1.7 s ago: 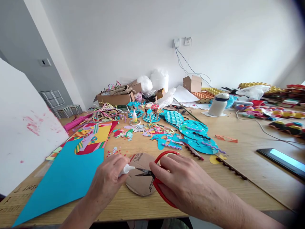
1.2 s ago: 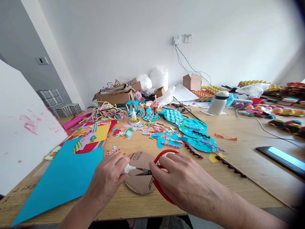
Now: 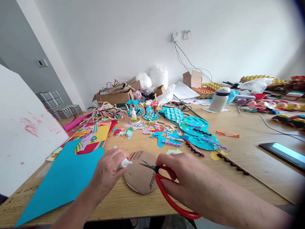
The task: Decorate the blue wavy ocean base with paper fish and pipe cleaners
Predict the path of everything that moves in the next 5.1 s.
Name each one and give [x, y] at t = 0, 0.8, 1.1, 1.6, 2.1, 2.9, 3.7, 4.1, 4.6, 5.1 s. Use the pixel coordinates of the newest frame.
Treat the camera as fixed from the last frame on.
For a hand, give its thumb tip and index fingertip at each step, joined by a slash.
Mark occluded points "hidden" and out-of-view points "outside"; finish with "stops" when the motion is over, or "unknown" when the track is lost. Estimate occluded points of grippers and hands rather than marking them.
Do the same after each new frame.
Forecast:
red-handled scissors: [163, 178] [156, 179] [157, 178] [155, 161] [156, 172] [180, 174] [228, 176] stops
white glue bottle: [123, 163] [123, 165] [125, 165] [126, 170] [127, 160] [121, 155] [142, 167] [150, 162] [155, 147] [140, 154]
left hand: [128, 160]/[128, 162] [129, 162]/[130, 164] [130, 162]/[130, 160] [132, 171]/[132, 176] [129, 156]/[129, 159] [130, 153]/[130, 155] [143, 171]/[144, 162] [148, 165]/[146, 156] [133, 186]/[142, 182] [137, 192]/[147, 186]
right hand: [165, 176]/[164, 176] [159, 177]/[158, 178] [160, 176]/[158, 177] [158, 164]/[152, 163] [158, 169]/[158, 172] [177, 175]/[169, 169] [223, 174]/[223, 177] [157, 172]/[155, 170] [149, 156]/[150, 147] [133, 165]/[139, 158]

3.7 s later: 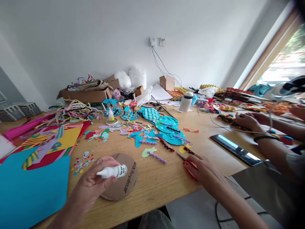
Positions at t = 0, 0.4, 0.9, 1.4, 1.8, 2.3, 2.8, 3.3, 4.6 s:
white glue bottle: [113, 172] [122, 166] [128, 149] [113, 158] [112, 156] [110, 157] [102, 155] [111, 146] [122, 148]
round cardboard disc: [119, 179] [119, 179] [113, 177] [113, 179] [113, 179] [112, 180] [112, 180] [113, 177] [114, 177]
left hand: [115, 176]/[117, 166] [119, 169]/[118, 160] [104, 195]/[115, 188] [109, 200]/[120, 191] [109, 201]/[120, 190] [111, 204]/[119, 193] [109, 203]/[119, 193] [109, 200]/[119, 193] [108, 207]/[119, 196]
right hand: [186, 164]/[186, 167] [129, 175]/[128, 172] [121, 159]/[123, 149] [105, 171]/[113, 162] [105, 170]/[110, 159] [105, 171]/[108, 161] [97, 170]/[98, 158] [106, 154]/[112, 149] [116, 156]/[122, 151]

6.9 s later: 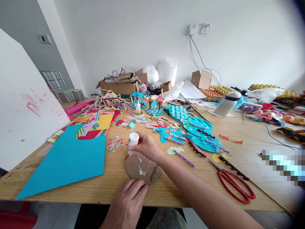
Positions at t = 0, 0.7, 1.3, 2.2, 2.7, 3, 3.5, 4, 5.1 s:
white glue bottle: [133, 141] [135, 139] [140, 137] [149, 132] [157, 138] [159, 137] [161, 143] [162, 155] [164, 142]
left hand: [142, 193]/[150, 186] [142, 195]/[149, 185] [142, 194]/[149, 186] [142, 196]/[150, 187] [143, 197]/[150, 187] [141, 197]/[149, 187] [132, 185]/[136, 174] [135, 178]/[136, 174] [135, 176]/[138, 173]
right hand: [126, 149]/[132, 143] [130, 145]/[135, 142] [135, 144]/[140, 140] [143, 140]/[147, 136] [151, 146]/[156, 143] [151, 145]/[156, 141] [153, 151]/[159, 147] [152, 162]/[160, 162] [156, 148]/[163, 146]

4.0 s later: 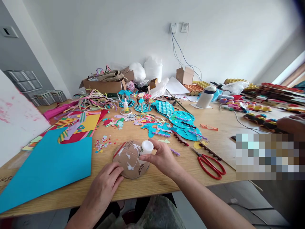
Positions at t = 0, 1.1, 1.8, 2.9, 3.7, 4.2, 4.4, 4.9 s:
white glue bottle: [146, 148] [149, 136] [143, 142] [125, 145] [140, 127] [145, 129] stops
left hand: [123, 174]/[125, 169] [123, 172]/[126, 169] [125, 169]/[128, 168] [112, 178]/[123, 175] [141, 181]/[149, 174] [141, 181]/[149, 174] [138, 179]/[147, 173] [137, 170]/[145, 168]
right hand: [137, 156]/[145, 155] [142, 142]/[149, 140] [134, 150]/[141, 147] [119, 154]/[125, 149] [135, 134]/[139, 131] [140, 136]/[143, 133] stops

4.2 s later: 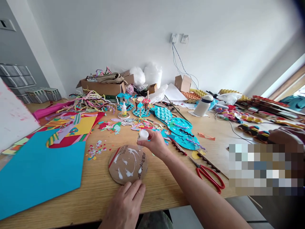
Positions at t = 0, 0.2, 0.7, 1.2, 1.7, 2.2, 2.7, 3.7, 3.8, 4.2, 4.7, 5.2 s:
white glue bottle: [143, 136] [144, 138] [144, 138] [148, 138] [159, 137] [162, 139] [144, 150] [154, 151] [162, 146] [172, 147] [166, 153] [162, 152]
round cardboard disc: [128, 165] [128, 165] [128, 164] [133, 161] [136, 162] [137, 156] [144, 157] [144, 157] [144, 157] [144, 157] [142, 156] [131, 163]
left hand: [136, 195]/[145, 187] [133, 193]/[143, 185] [133, 182]/[141, 179] [134, 180]/[137, 181] [140, 184]/[143, 184] [147, 170]/[146, 173] [124, 182]/[131, 185] [130, 188]/[138, 188] [133, 189]/[141, 189] [121, 156]/[123, 149] [128, 144]/[128, 141] [109, 161]/[117, 155]
right hand: [137, 143]/[141, 140] [138, 145]/[142, 142] [139, 145]/[143, 142] [140, 146]/[144, 142] [151, 142]/[154, 139] [154, 144]/[158, 140] [137, 160]/[141, 153] [146, 159]/[148, 151] [153, 153]/[156, 148] [173, 144]/[173, 143] [166, 149]/[166, 147] [159, 153]/[161, 150]

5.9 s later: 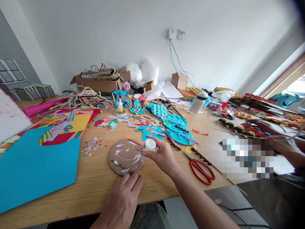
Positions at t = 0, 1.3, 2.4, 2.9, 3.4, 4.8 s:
white glue bottle: [149, 146] [137, 132] [152, 130] [147, 134] [156, 136] [144, 142]
left hand: [133, 185]/[144, 177] [132, 187]/[141, 178] [102, 162]/[104, 152] [106, 160]/[105, 149] [107, 165]/[112, 157] [131, 184]/[139, 175]
right hand: [140, 152]/[146, 151] [132, 137]/[136, 134] [153, 128]/[154, 128] [148, 131]/[148, 130] [153, 135]/[155, 135] [137, 146]/[143, 147]

